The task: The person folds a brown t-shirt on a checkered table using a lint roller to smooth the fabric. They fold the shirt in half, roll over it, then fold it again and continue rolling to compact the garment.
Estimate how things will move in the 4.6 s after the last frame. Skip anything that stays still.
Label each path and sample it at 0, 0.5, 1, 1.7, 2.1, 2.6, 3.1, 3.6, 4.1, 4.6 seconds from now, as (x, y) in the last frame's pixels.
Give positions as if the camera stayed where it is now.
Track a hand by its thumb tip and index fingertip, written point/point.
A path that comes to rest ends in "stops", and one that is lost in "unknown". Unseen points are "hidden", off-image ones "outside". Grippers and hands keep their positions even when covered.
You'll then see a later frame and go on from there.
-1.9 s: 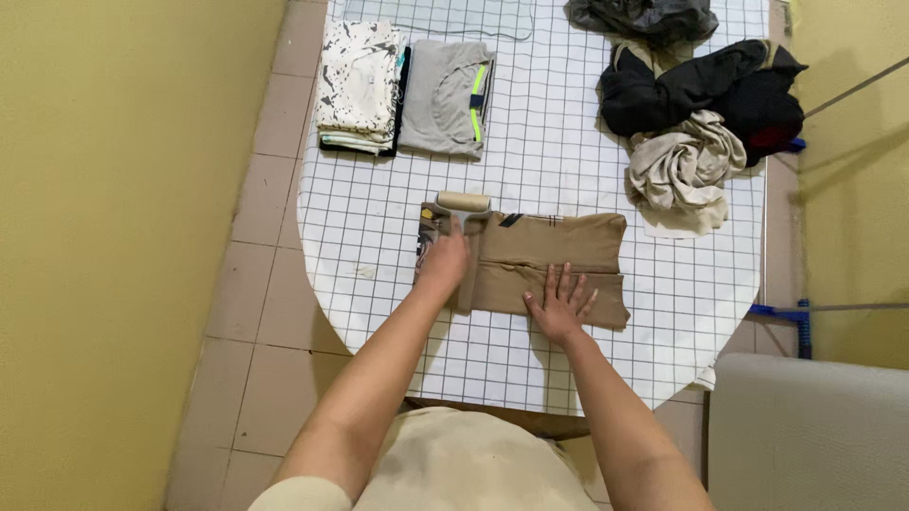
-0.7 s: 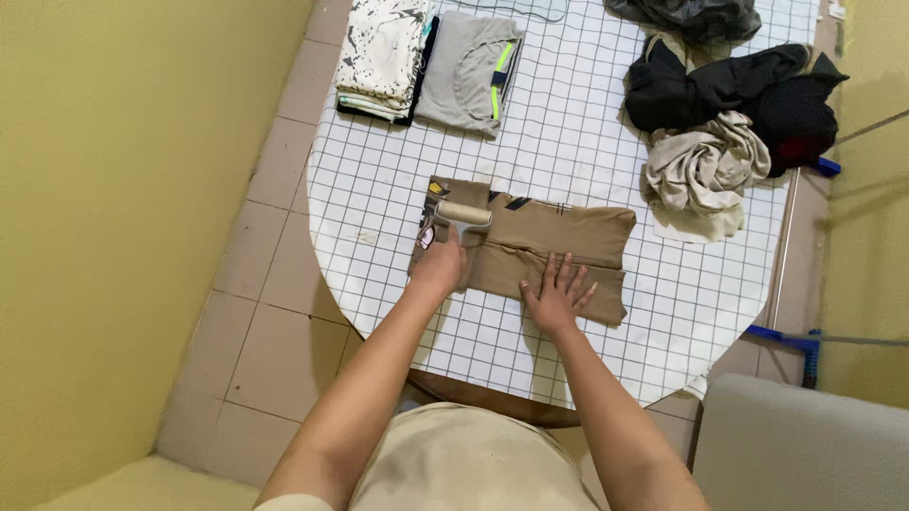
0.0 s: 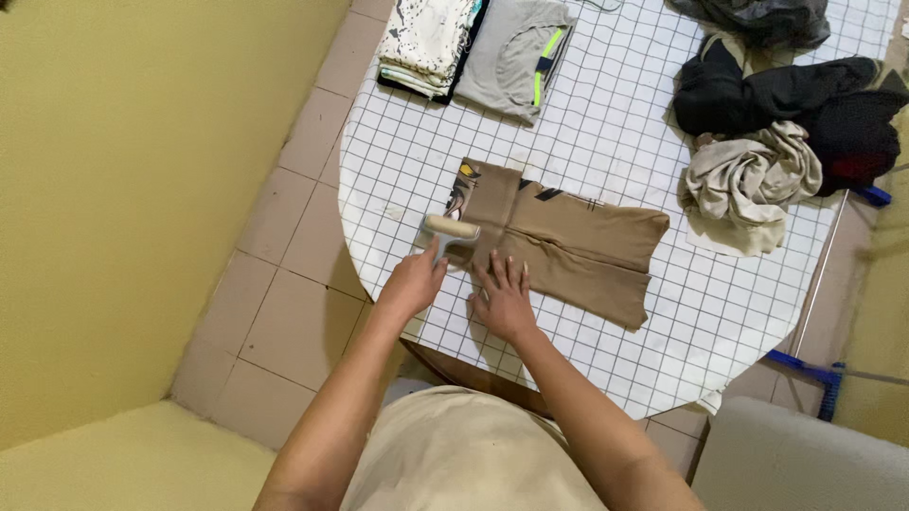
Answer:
gray lint roller: (449, 234) (441, 229) (445, 218) (437, 255) (436, 255) (458, 264) (470, 250) (482, 230) (478, 241) (465, 271)
left hand: (444, 261)/(434, 238) (434, 264)/(427, 232) (439, 253)/(429, 227) (427, 277)/(425, 271) (426, 283)/(421, 258) (442, 284)/(440, 265) (466, 274)/(462, 242) (478, 260)/(468, 233) (469, 275)/(461, 248) (457, 296)/(454, 268)
right hand: (472, 298)/(479, 264) (468, 306)/(472, 266) (467, 311)/(470, 269) (472, 312)/(473, 268) (475, 308)/(475, 269) (547, 288)/(572, 262) (545, 292)/(573, 268) (547, 290)/(574, 267) (549, 289)/(575, 267) (539, 289)/(576, 266)

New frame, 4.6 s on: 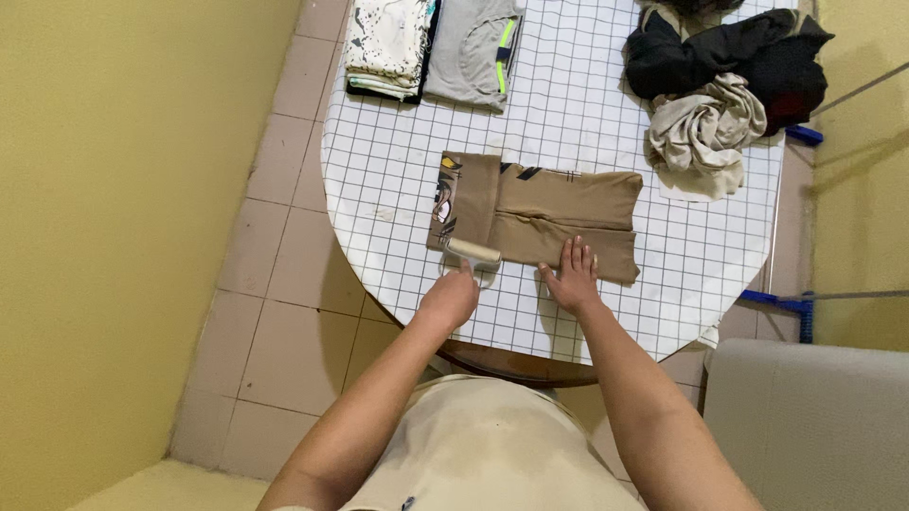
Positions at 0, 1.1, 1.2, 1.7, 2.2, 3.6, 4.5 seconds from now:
gray lint roller: (472, 258) (379, 199) (383, 198) (385, 186) (385, 186) (385, 186) (522, 200)
brown printed t-shirt: (535, 217) (535, 217) (535, 217) (532, 219) (559, 218) (583, 211) (583, 211)
left hand: (469, 281)/(461, 257) (388, 234)/(369, 211) (391, 234)/(365, 210) (439, 250)/(423, 231) (506, 244)/(501, 231) (441, 221)/(395, 201) (527, 239)/(514, 208)
right hand: (541, 267)/(570, 241) (434, 208)/(447, 195) (430, 202)/(452, 188) (442, 190)/(457, 187) (520, 188)/(521, 187) (548, 259)/(573, 212) (545, 258)/(569, 217)

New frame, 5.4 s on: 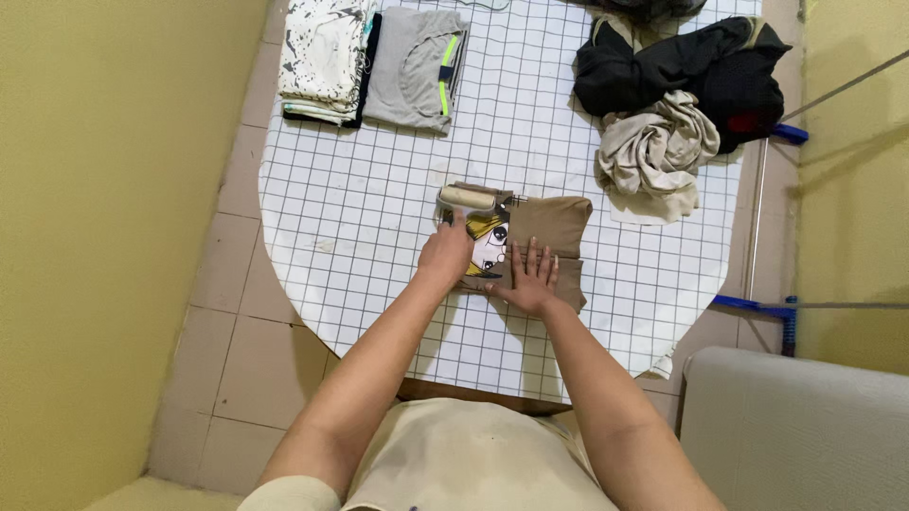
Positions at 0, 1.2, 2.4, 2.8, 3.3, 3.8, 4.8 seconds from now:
gray lint roller: (464, 206) (457, 226) (492, 192) (493, 204) (484, 240) (488, 229) (445, 252)
left hand: (466, 236)/(453, 205) (457, 259)/(446, 232) (495, 229)/(483, 197) (495, 239)/(484, 208) (488, 263)/(476, 237) (491, 264)/(477, 228) (450, 286)/(434, 254)
right hand: (487, 290)/(516, 241) (494, 284)/(515, 241) (524, 277)/(555, 240) (524, 277)/(556, 239) (523, 276)/(554, 237) (520, 275)/(535, 246) (493, 272)/(509, 242)

